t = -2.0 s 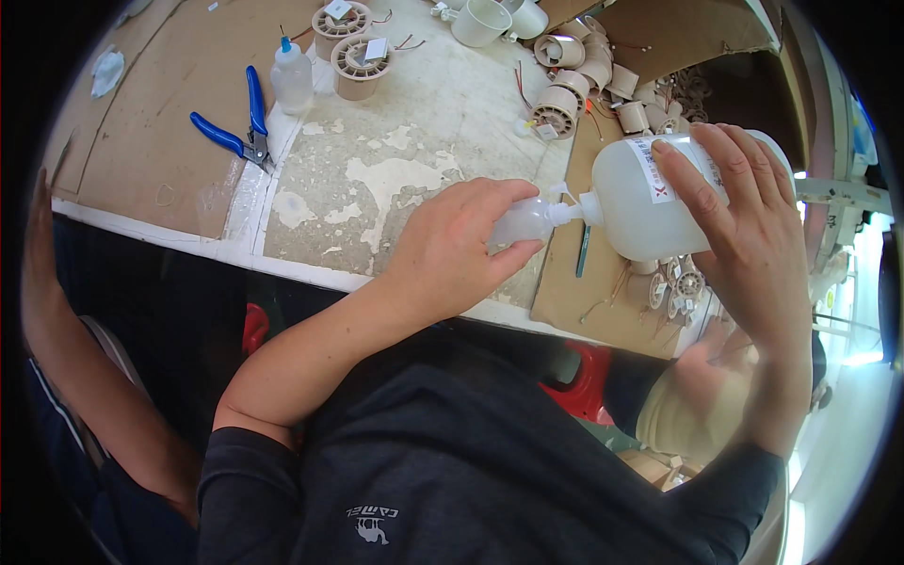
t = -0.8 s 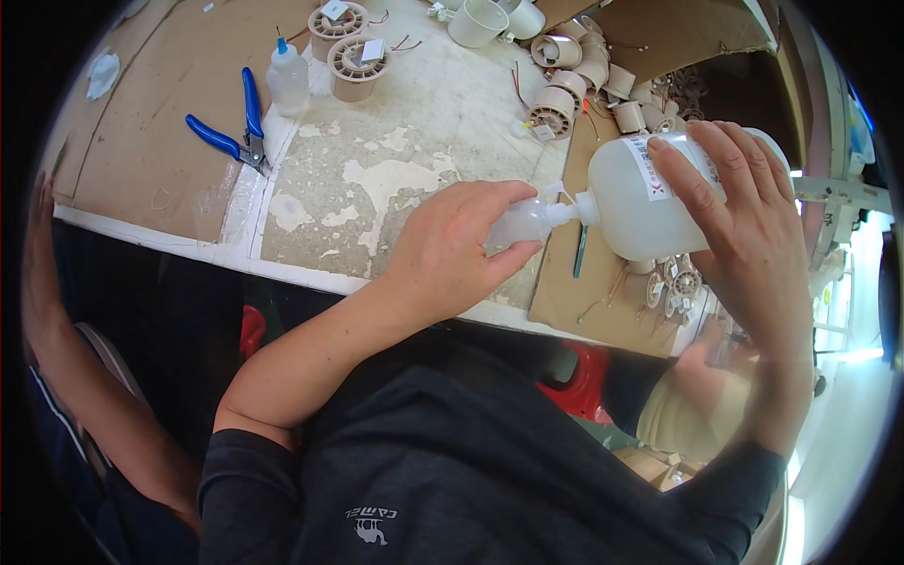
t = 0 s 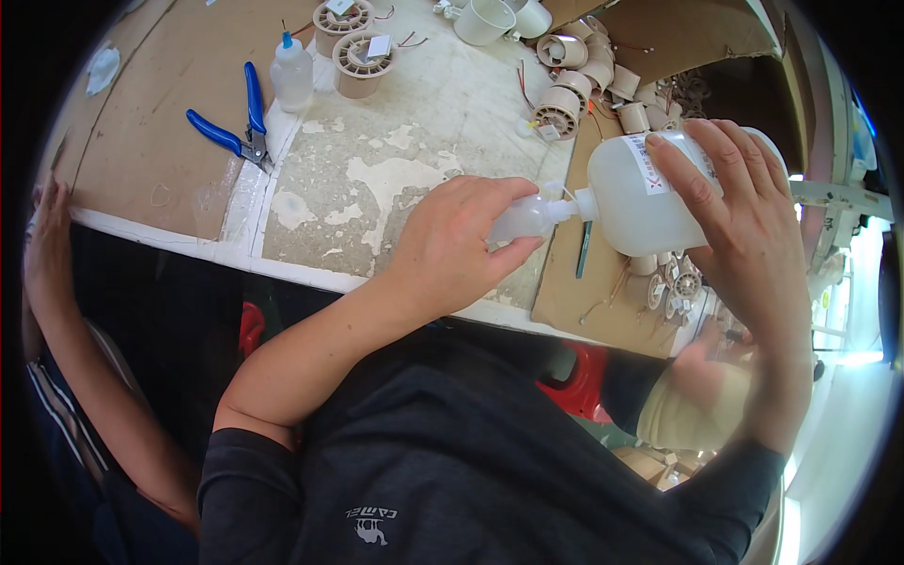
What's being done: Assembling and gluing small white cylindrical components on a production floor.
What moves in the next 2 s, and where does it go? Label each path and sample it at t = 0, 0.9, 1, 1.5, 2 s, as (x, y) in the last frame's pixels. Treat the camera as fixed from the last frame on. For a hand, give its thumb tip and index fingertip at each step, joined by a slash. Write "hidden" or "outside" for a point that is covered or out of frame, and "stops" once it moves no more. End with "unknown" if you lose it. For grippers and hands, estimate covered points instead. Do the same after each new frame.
large translucent plastic bottle with label: (682, 189) (669, 124) (672, 126) (675, 126) (677, 131)
small translucent squeeze bottle without cap: (520, 219) (519, 147) (520, 147) (525, 152) (528, 156)
left hand: (530, 240)/(529, 190) (529, 168)/(523, 124) (529, 169)/(523, 126) (535, 175)/(525, 130) (537, 181)/(525, 132)
right hand: (712, 218)/(662, 145) (692, 146)/(640, 72) (694, 147)/(642, 74) (703, 145)/(643, 74) (712, 152)/(645, 77)

